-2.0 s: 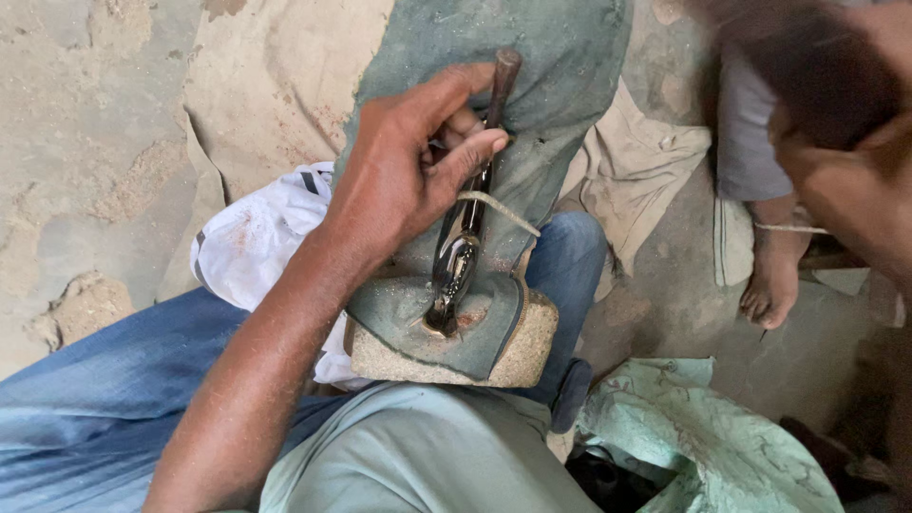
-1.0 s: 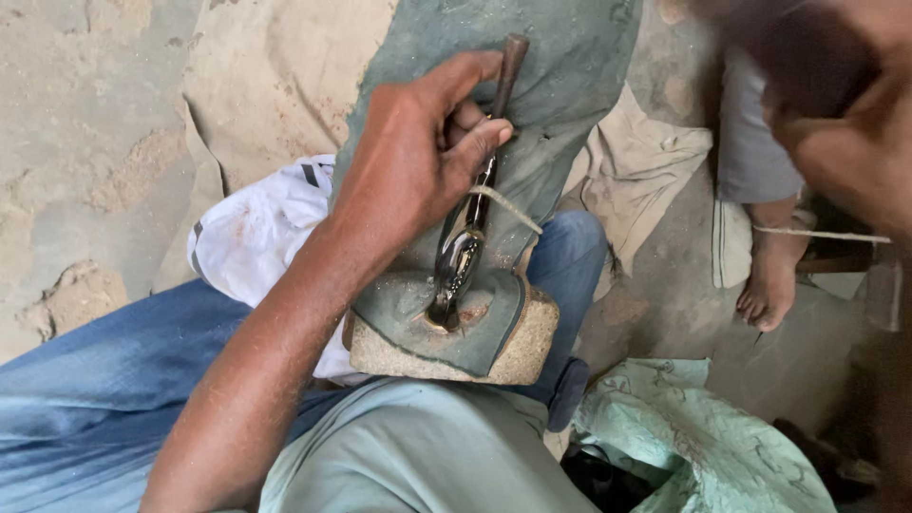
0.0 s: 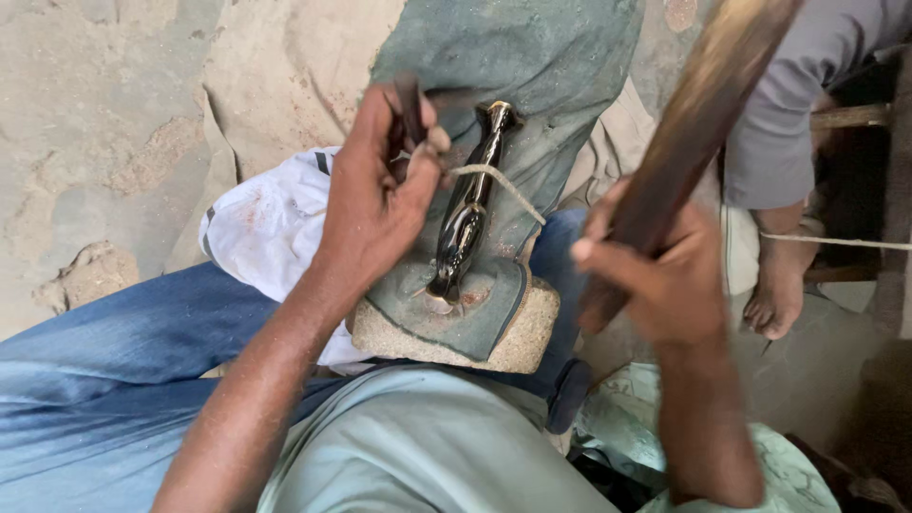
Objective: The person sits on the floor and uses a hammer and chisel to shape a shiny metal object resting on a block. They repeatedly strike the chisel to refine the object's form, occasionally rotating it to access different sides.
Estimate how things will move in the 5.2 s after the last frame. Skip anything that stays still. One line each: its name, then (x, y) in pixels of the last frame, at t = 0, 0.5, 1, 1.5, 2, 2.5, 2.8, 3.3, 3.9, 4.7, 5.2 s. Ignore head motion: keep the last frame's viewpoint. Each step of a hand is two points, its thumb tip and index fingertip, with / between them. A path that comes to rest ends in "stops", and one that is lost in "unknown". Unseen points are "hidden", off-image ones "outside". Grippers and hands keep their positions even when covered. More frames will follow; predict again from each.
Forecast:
dark metal chisel: (412, 114) (436, 150) (444, 261) (397, 189) (440, 138) (508, 67) (512, 76) (521, 88) (525, 93) (529, 100) (519, 99)
wooden mallet stick: (687, 143) (385, 301) (354, 308) (364, 325) (639, 226) (813, 161) (882, 79) (780, 18) (790, 22) (734, 43) (699, 56)
thin beige rope: (487, 171) (483, 169) (498, 276) (462, 260) (457, 276) stops
left hand: (432, 140)/(431, 125) (450, 162)/(448, 143) (470, 254)/(472, 236) (412, 214)/(423, 181) (454, 174)/(455, 135) (517, 107)/(528, 41) (510, 114)/(514, 45) (518, 129)/(520, 58) (521, 132)/(528, 61) (518, 139)/(525, 76) (514, 128)/(526, 66)
right hand: (582, 250)/(606, 207) (453, 296)/(475, 278) (456, 297)/(470, 275) (456, 302)/(469, 290) (560, 306)/(581, 277) (689, 286)/(732, 243) (753, 193)/(791, 153) (809, 65)/(822, 18) (778, 98)/(774, 41) (764, 115)/(766, 58) (785, 139)/(770, 80)

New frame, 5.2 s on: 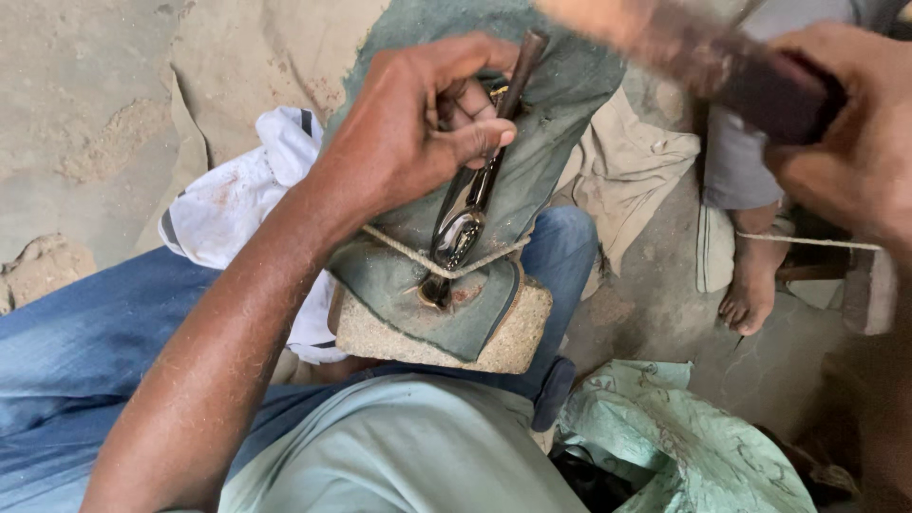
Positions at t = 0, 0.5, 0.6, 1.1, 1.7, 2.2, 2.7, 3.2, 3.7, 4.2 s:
dark metal chisel: (514, 91) (513, 94) (501, 88) (510, 102) (502, 102) (512, 111) (499, 106) (492, 115) (486, 119) (486, 127)
wooden mallet stick: (691, 54) (670, 46) (795, 29) (782, 46) (788, 65) (692, 81) (676, 75) (699, 96) (753, 106) (759, 121)
left hand: (509, 121)/(523, 57) (506, 134)/(509, 77) (501, 135)/(497, 83) (506, 140)/(517, 74) (503, 140)/(498, 81) (503, 146)/(518, 74) (497, 147)/(499, 87) (495, 153)/(506, 85) (485, 159)/(492, 101) (480, 163)/(485, 108)
right hand: (772, 140)/(760, 81) (726, 108)/(732, 37) (736, 100)/(750, 41) (744, 106)/(749, 59) (745, 105)/(755, 63) (744, 147)/(732, 106) (697, 125)/(699, 79) (707, 153)/(706, 116) (701, 163)/(697, 131) (696, 182)/(717, 142)

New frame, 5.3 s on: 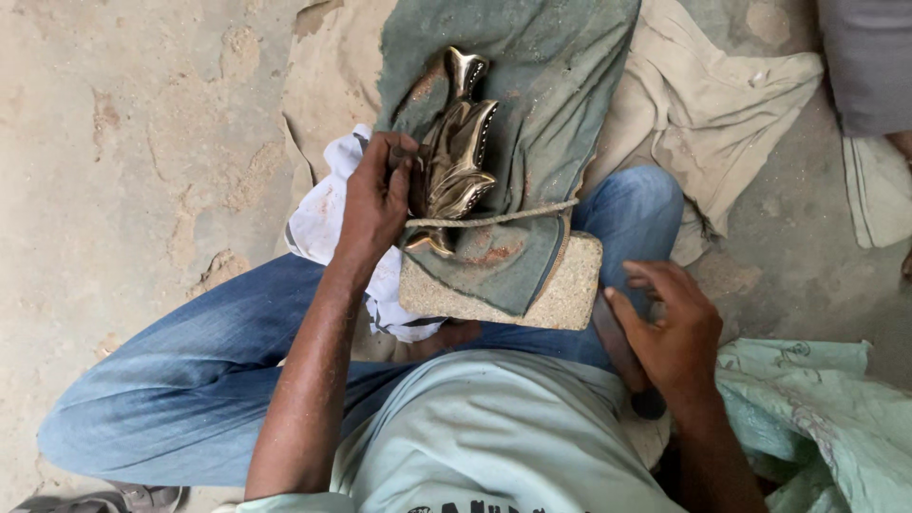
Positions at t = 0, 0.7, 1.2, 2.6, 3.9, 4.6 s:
dark metal chisel: (395, 162) (407, 162) (427, 154) (513, 176) (477, 173) hidden
wooden mallet stick: (624, 349) (578, 342) stops
shiny brass ornament: (456, 154) (471, 154) (484, 156) (681, 142) (489, 205) (492, 187)
thin beige rope: (467, 222) (467, 222) (467, 222) (524, 191) hidden (502, 166)
left hand: (407, 155)/(412, 140) (420, 156)/(425, 147) (432, 158)/(432, 143) (530, 198)/(519, 171) (488, 169)/(507, 124) (531, 199)/(472, 94)
right hand: (608, 296)/(624, 265) (543, 169)/(543, 116) (529, 154)/(515, 143) (725, 148)/(824, 114) (505, 241)/(540, 219) (481, 260)/(520, 221)

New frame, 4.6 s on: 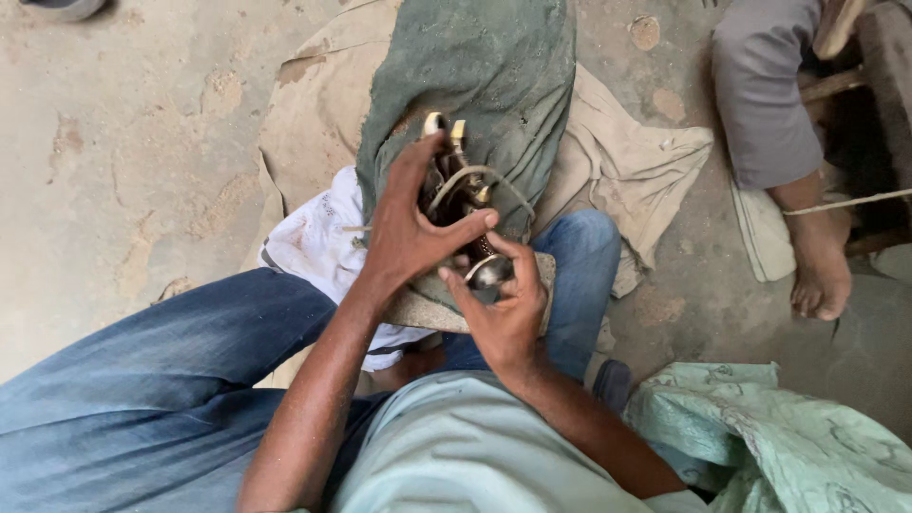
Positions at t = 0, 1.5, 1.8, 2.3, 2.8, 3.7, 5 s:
dark metal chisel: hidden (418, 224) (413, 205) (406, 191) (332, 195) (373, 119) hidden
wooden mallet stick: (538, 350) (538, 350) (538, 350) (538, 350) (538, 350) (575, 273) (416, 299)
shiny brass ornament: (462, 207) (443, 222) stops
thin beige rope: (477, 170) (477, 170) (477, 170) (477, 170) (441, 170) stops
grey-green cloth: (477, 97) (475, 151) (473, 155) (482, 136) (480, 152) stops
left hand: (494, 221)/(442, 132) (460, 274)/(456, 171) (449, 258)/(446, 168) (438, 250)/(446, 149) (368, 194)/(363, 161) (394, 138)/(385, 105) (437, 243)/(431, 205)
right hand: (449, 279)/(483, 243) (439, 47)/(455, 26) (453, 86)/(480, 53) (446, 137)/(468, 53) (585, 150)/(602, 126) (575, 296)/(580, 270) (675, 230)/(651, 182)

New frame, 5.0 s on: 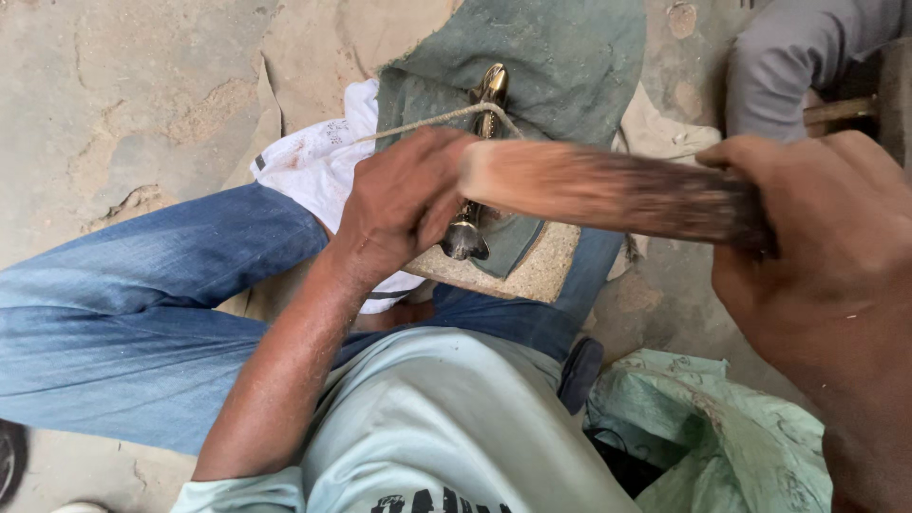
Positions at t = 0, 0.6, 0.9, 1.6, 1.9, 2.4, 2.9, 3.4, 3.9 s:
dark metal chisel: hidden (469, 148) (477, 182) (484, 170) (441, 137) (445, 123) (462, 119) (439, 126) (482, 145)
wooden mallet stick: (613, 190) (706, 172) (712, 236) (884, 231) (833, 138) (699, 82) (656, 48) (657, 74) (659, 109)
left hand: (467, 188)/(476, 143) (479, 169)/(474, 125) (473, 185)/(484, 156) (485, 180)/(488, 152) (473, 161)/(464, 125) (471, 154)/(437, 110) (486, 158)/(447, 98) (468, 160)/(444, 114) (488, 180)/(476, 126)
right hand: (725, 207)/(724, 151) (710, 180)/(755, 101) (744, 200)/(748, 149) (720, 183)/(736, 136) (745, 177)/(775, 148) (744, 176)/(770, 170) (746, 145)/(766, 125) (756, 158)/(769, 129) (760, 211)/(776, 167)

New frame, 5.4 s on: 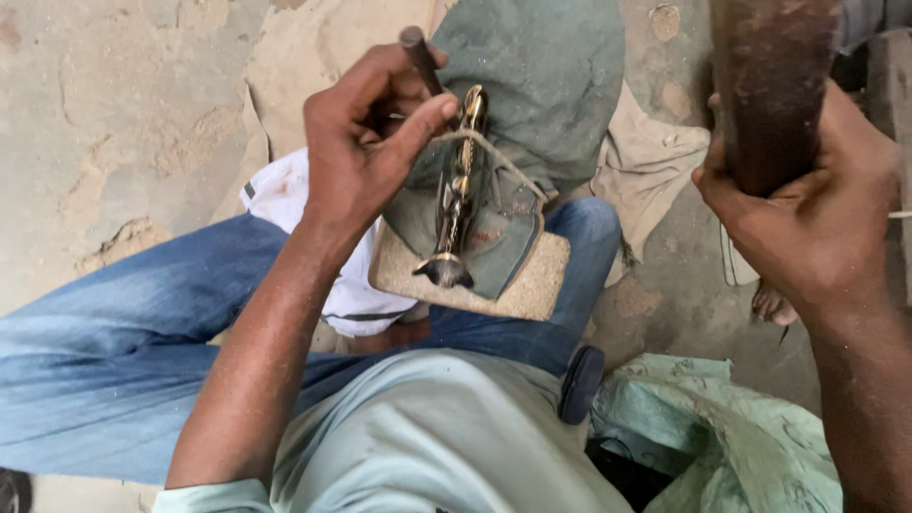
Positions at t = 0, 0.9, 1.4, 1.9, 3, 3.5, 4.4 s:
dark metal chisel: (428, 71) (483, 103) (489, 100) (484, 96) (471, 62) (478, 76) (472, 84)
wooden mallet stick: (772, 78) (668, 52) (651, 62) (650, 62) (667, 43) (616, 81) (609, 75)
left hand: (455, 99)/(440, 59) (484, 135)/(475, 88) (487, 129)/(481, 82) (489, 126)/(480, 76) (480, 97)/(471, 54) (486, 108)/(482, 56) (478, 109)/(471, 58)
right hand: (700, 165)/(722, 119) (733, 111)/(740, 72) (726, 120)/(742, 73) (723, 109)/(738, 63) (666, 79)/(671, 45) (680, 145)/(689, 145) (663, 112)/(665, 92)

